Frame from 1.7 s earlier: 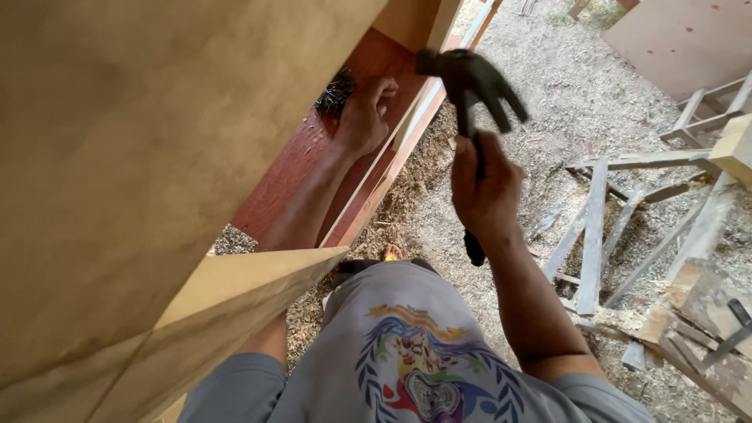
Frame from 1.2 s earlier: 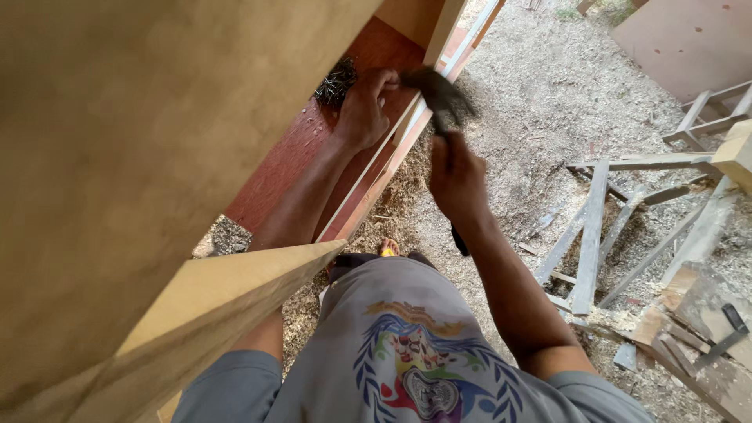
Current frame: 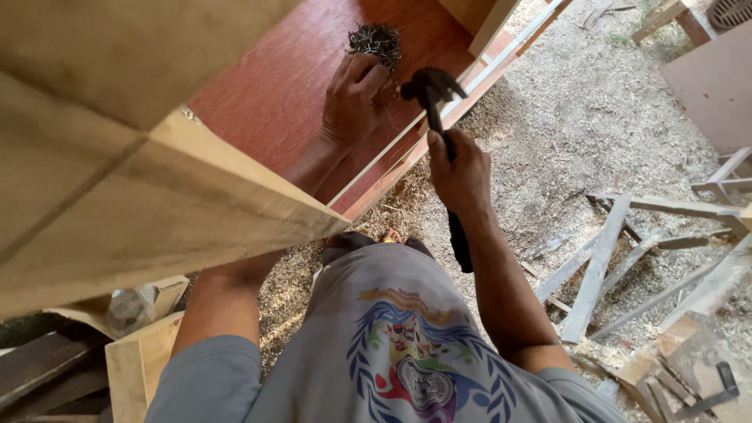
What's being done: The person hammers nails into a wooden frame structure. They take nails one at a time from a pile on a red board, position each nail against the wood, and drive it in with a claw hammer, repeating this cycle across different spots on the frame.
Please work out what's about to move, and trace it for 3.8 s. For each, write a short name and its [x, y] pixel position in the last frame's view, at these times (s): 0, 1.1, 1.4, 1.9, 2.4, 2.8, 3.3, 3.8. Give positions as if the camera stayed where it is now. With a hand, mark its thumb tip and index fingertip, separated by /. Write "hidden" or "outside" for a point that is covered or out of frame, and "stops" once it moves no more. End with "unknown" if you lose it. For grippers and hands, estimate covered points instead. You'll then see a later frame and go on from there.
black claw hammer: [441, 139] [413, 167] [417, 171] [408, 165] [418, 151] [406, 154] [413, 140] [426, 113]
left hand: [391, 82]/[381, 78] [356, 136]/[357, 137] [365, 136]/[364, 134] [370, 121]/[367, 122] [373, 119]/[372, 117] [372, 116]/[372, 113] [377, 107]/[377, 107] [380, 81]/[380, 83]
right hand: [433, 133]/[434, 151] [404, 173]/[409, 175] [407, 175]/[410, 178] [399, 165]/[401, 173] [409, 149]/[412, 157] [394, 149]/[400, 155] [401, 133]/[406, 138] [416, 115]/[419, 120]

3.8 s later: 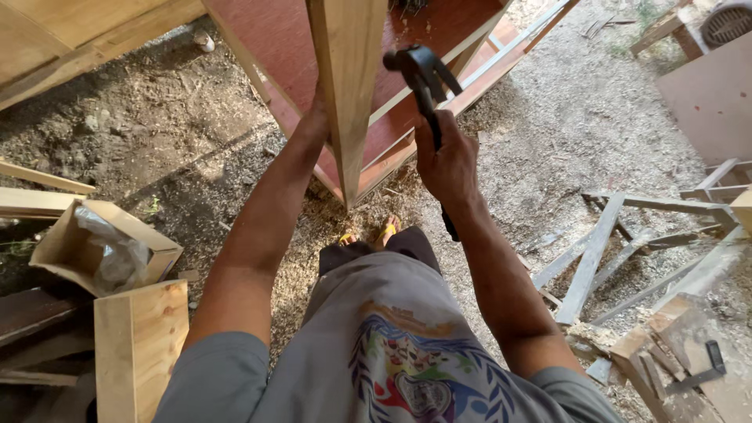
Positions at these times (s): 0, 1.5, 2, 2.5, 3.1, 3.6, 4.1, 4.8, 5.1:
black claw hammer: [431, 122] [168, 109] [111, 14] outside outside outside outside outside outside
left hand: [386, 87]/[385, 89] [143, 76]/[151, 78] [117, 2]/[124, 6] outside outside outside outside outside outside
right hand: [421, 123]/[423, 129] [145, 101]/[166, 115] outside/[110, 13] outside outside outside outside outside outside

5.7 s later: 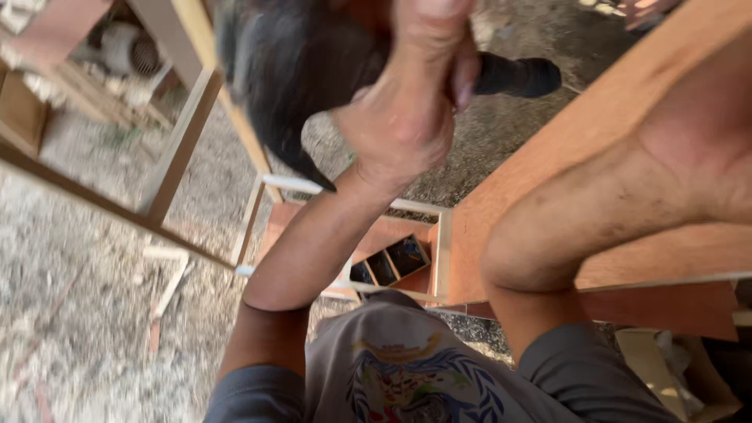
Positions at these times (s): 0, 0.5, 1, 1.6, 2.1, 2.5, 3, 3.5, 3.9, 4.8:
black claw hammer: [376, 65] [405, 75] [396, 42] hidden hidden hidden hidden hidden hidden outside
wooden cabinet frame with red shelves: [458, 253] [483, 234] [481, 205] [384, 207] [233, 207] [162, 204] [84, 224] [49, 269] [124, 261] [236, 178]

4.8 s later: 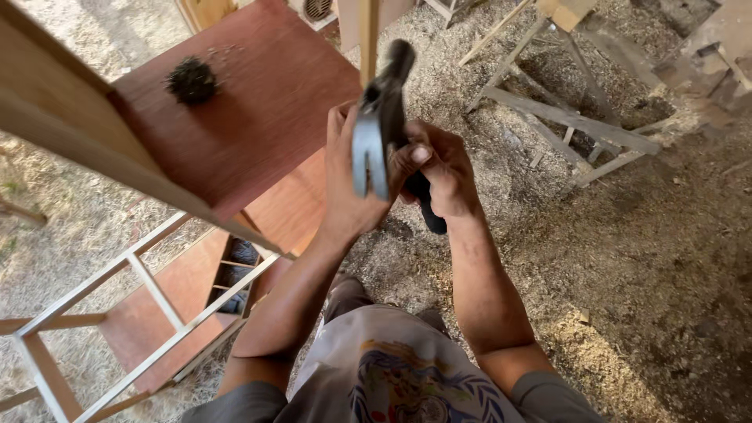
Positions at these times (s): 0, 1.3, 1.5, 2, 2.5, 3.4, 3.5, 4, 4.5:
black claw hammer: [397, 147] outside outside outside outside [129, 54] [132, 59] [127, 65] [87, 49]
left hand: [426, 149]/[384, 104] outside outside outside outside [200, 125]/[195, 123] [203, 128]/[198, 127] [195, 127]/[199, 124] [162, 120]/[157, 125]
right hand: [425, 145]/[390, 147] outside outside outside outside [143, 63]/[149, 75] [145, 67]/[154, 79] [134, 70]/[148, 80] [92, 48]/[100, 69]

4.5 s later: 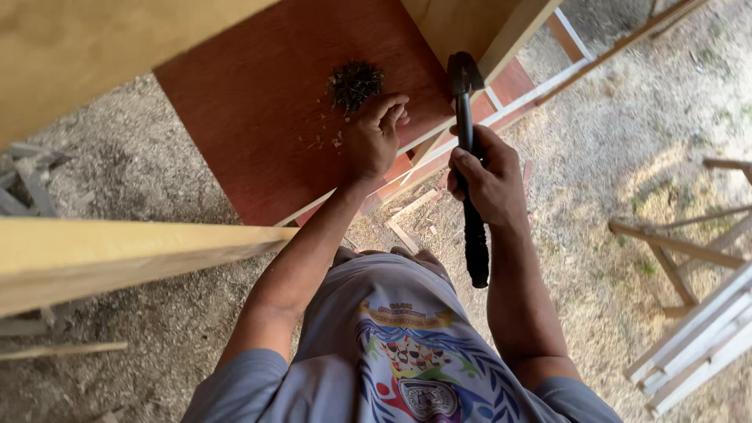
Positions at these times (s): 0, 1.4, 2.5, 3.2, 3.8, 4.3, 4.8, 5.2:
black claw hammer: [469, 162] [464, 146] [479, 132] [467, 138] [480, 133] [488, 129] [478, 133] [469, 142]
small nail: [407, 107] [451, 85] [453, 85] hidden hidden hidden hidden hidden
left hand: [402, 103]/[406, 96] [461, 79]/[462, 83] [452, 80]/[462, 72] [445, 79]/[455, 52] [453, 82]/[462, 49] [454, 78]/[462, 43] [457, 73]/[467, 41] [455, 80]/[466, 46]
right hand: [459, 152]/[453, 133] [461, 122]/[463, 118] [478, 115]/[478, 106] [462, 112]/[461, 114] [478, 115]/[482, 102] [488, 122]/[483, 111] [483, 110]/[476, 113] [484, 102]/[468, 120]

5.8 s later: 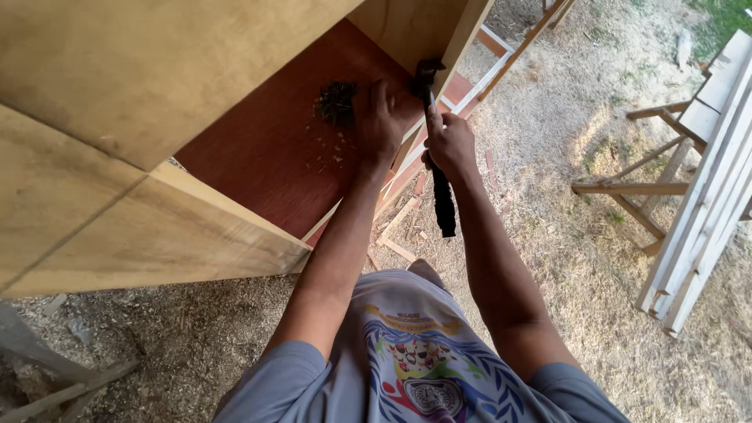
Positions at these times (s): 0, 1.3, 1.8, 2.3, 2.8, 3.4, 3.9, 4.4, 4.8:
black claw hammer: [435, 139] [412, 147] [432, 128] [426, 99] [421, 96] stops
small nail: hidden hidden [370, 88] [371, 61] [377, 69] [377, 68] hidden hidden hidden
left hand: [400, 96]/[388, 78] [368, 93]/[365, 81] [370, 84]/[367, 71] [370, 53]/[377, 50] [377, 63]/[379, 59] [378, 66]/[382, 59] [376, 70]/[369, 41] [376, 75]/[359, 38] [377, 74]/[360, 38]
right hand: [430, 111]/[427, 133] [403, 150]/[408, 145] [425, 133]/[427, 115] [419, 106]/[426, 87] [414, 106]/[421, 79] [415, 110]/[420, 77] [405, 111]/[412, 66] [413, 103]/[417, 64] [409, 105]/[410, 66]

